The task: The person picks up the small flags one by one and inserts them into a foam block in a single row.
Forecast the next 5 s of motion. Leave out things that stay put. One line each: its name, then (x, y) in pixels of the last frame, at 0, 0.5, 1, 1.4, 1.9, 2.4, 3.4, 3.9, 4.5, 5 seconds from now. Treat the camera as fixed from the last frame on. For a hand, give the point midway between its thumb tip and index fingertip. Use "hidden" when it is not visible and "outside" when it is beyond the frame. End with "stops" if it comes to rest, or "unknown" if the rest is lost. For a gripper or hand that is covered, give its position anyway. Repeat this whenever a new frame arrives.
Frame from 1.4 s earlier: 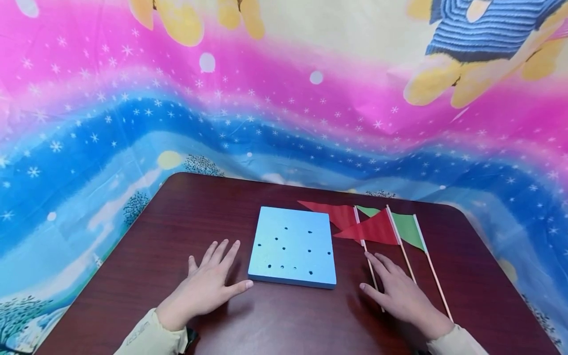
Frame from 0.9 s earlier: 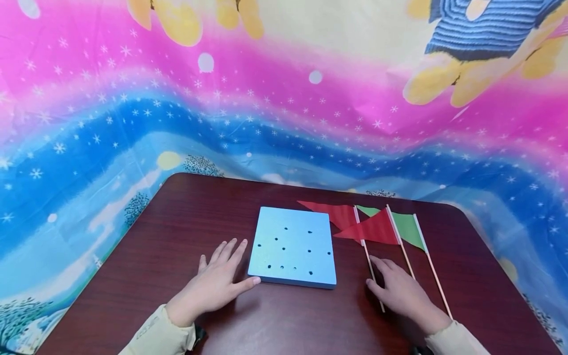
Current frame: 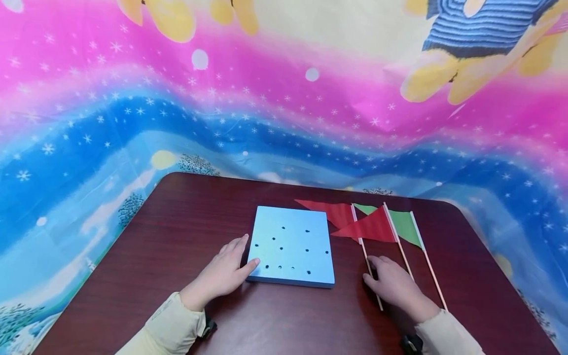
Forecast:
red pennant flag on a wooden stick: (344, 216) (344, 216) (345, 216) (342, 215) (352, 213) (362, 198) (345, 175) (317, 175) (297, 174) (288, 171)
right hand: (370, 269) (372, 269) (375, 269) (379, 271) (379, 275) (374, 265) (332, 231) (309, 228) (294, 225) (285, 220)

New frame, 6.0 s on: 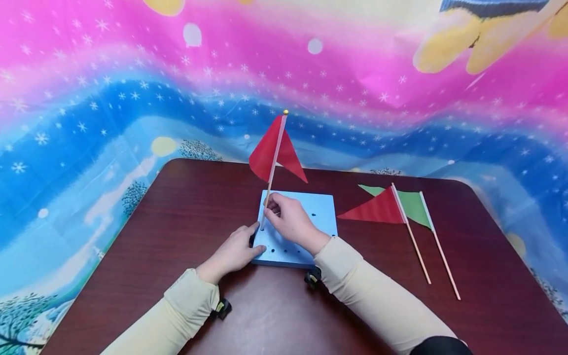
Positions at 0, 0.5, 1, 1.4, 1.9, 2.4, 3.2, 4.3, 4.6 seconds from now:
red pennant flag on a wooden stick: (267, 160) (266, 166) (258, 170) (252, 172) (255, 167) (270, 161) stops
right hand: (266, 210) (266, 214) (265, 217) (263, 217) (265, 219) (283, 219) (321, 213) (380, 220) (392, 224)

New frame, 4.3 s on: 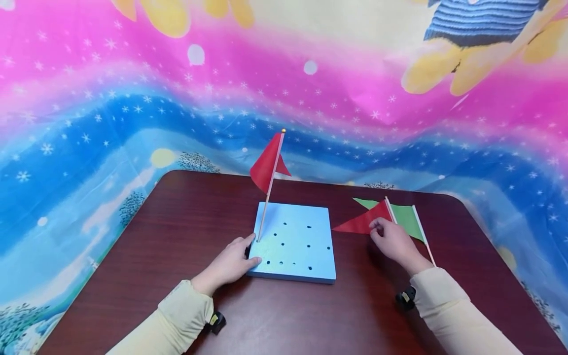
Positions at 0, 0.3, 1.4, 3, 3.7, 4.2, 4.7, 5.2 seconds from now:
red pennant flag on a wooden stick: (380, 214) (380, 214) (382, 223) (395, 203) (395, 187) (384, 179) (369, 172) (357, 166)
right hand: (374, 231) (386, 235) (405, 249) (412, 243) (394, 230) (379, 223) (367, 219) (354, 214)

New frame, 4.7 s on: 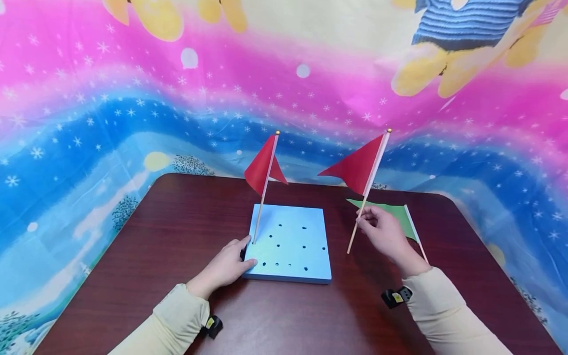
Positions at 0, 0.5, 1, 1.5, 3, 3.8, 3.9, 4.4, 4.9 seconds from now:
red pennant flag on a wooden stick: (361, 172) (350, 167) (341, 166) (329, 167) (297, 177) (291, 183) (290, 183) (290, 183) (294, 180)
right hand: (361, 218) (347, 214) (336, 211) (323, 213) (290, 218) (287, 225) (286, 225) (287, 226) (290, 231)

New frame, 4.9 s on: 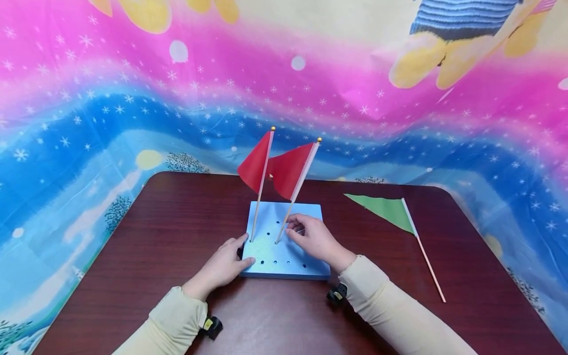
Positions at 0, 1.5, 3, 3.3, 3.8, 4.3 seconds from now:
right hand: (288, 229) (342, 222) (392, 229) (405, 231) (421, 237) (426, 248)

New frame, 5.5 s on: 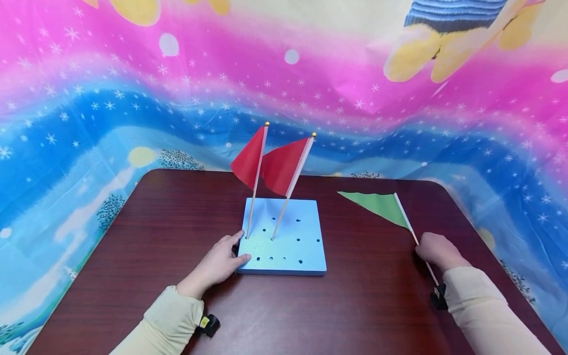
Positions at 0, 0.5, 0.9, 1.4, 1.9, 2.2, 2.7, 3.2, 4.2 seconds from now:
green pennant flag on a wooden stick: hidden (396, 209) (393, 198) (389, 183) (381, 171) (380, 168) (375, 162) (371, 160) (348, 166)

